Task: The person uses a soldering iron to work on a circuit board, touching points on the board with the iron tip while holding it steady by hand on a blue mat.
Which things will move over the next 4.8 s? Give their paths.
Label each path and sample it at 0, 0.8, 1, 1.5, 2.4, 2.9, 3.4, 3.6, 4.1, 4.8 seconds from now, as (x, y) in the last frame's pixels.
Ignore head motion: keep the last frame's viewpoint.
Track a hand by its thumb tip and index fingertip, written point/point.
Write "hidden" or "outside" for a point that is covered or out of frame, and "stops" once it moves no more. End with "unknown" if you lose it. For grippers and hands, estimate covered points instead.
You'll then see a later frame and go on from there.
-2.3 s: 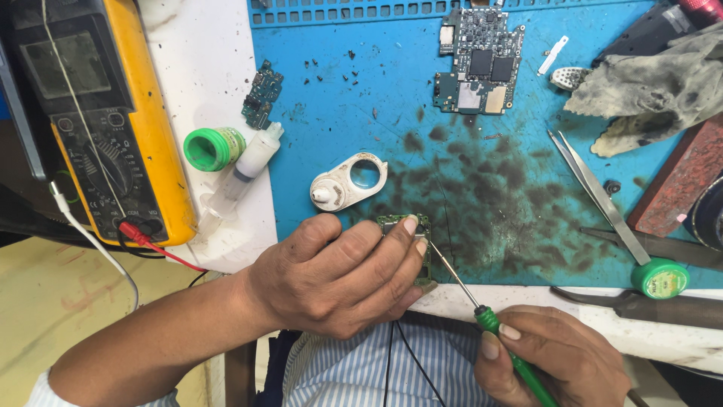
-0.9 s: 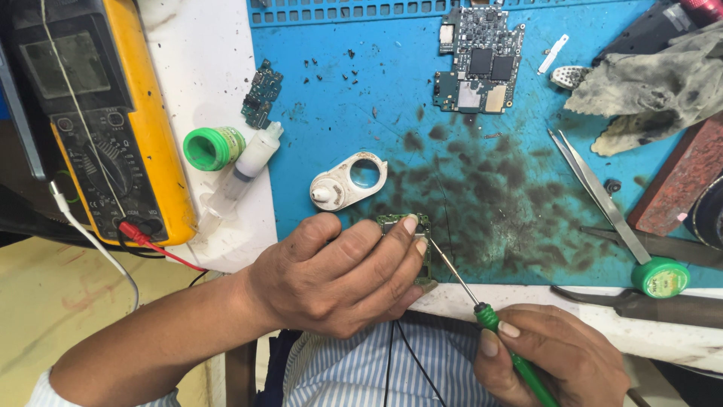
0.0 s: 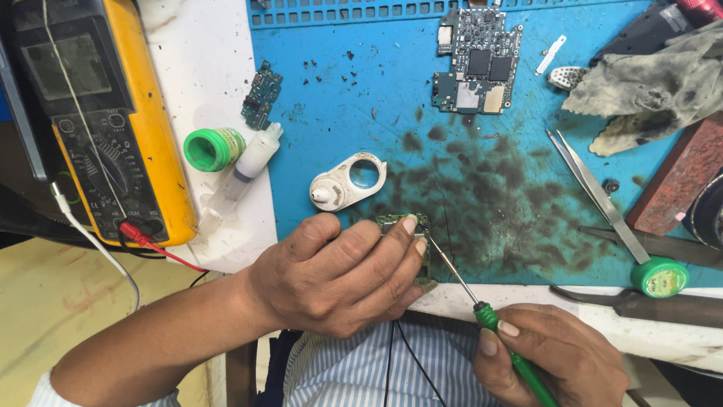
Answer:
green-handled soldering iron: (486, 315) (496, 314) (499, 308) (488, 311) (487, 311) (487, 310) (486, 310) (486, 310) (486, 308) (506, 307)
right hand: (482, 323)/(513, 321) (493, 328)/(528, 320) (498, 325)/(526, 315) (486, 322)/(517, 319) (485, 324)/(512, 318) (484, 321)/(512, 316) (482, 322)/(509, 317) (482, 323)/(509, 316) (482, 322)/(510, 317) (508, 325)/(533, 311)

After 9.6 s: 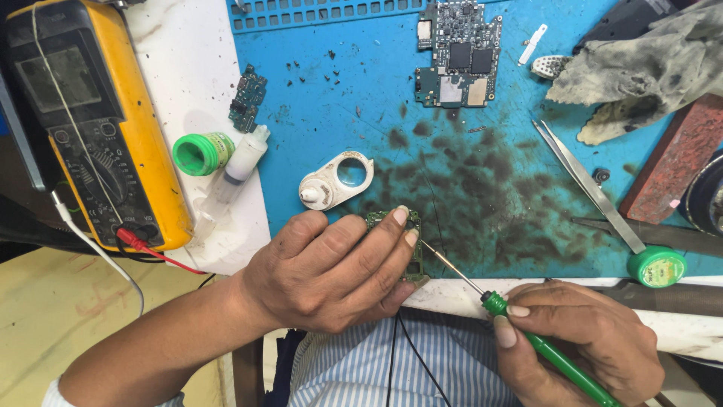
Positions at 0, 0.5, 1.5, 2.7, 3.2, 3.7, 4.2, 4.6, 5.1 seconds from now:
green-handled soldering iron: (495, 304) (521, 299) (538, 301) (518, 311) (508, 338) (506, 340) (501, 341) (500, 342) (495, 341)
green circuit board with camera module: (398, 243) (398, 245) (424, 314) (437, 258) (439, 252) stops
left hand: (400, 273)/(406, 228) (406, 285)/(416, 224) (410, 347)/(375, 308) (419, 342)/(398, 284) (389, 299)/(399, 286) (393, 303)/(401, 286) stops
right hand: (501, 313)/(521, 305) (536, 308)/(556, 299) (456, 326)/(514, 311) (511, 347)/(540, 303) (512, 354)/(537, 334) (512, 346)/(532, 338) (507, 349)/(533, 342) (508, 348)/(539, 342) (503, 345)/(530, 341)

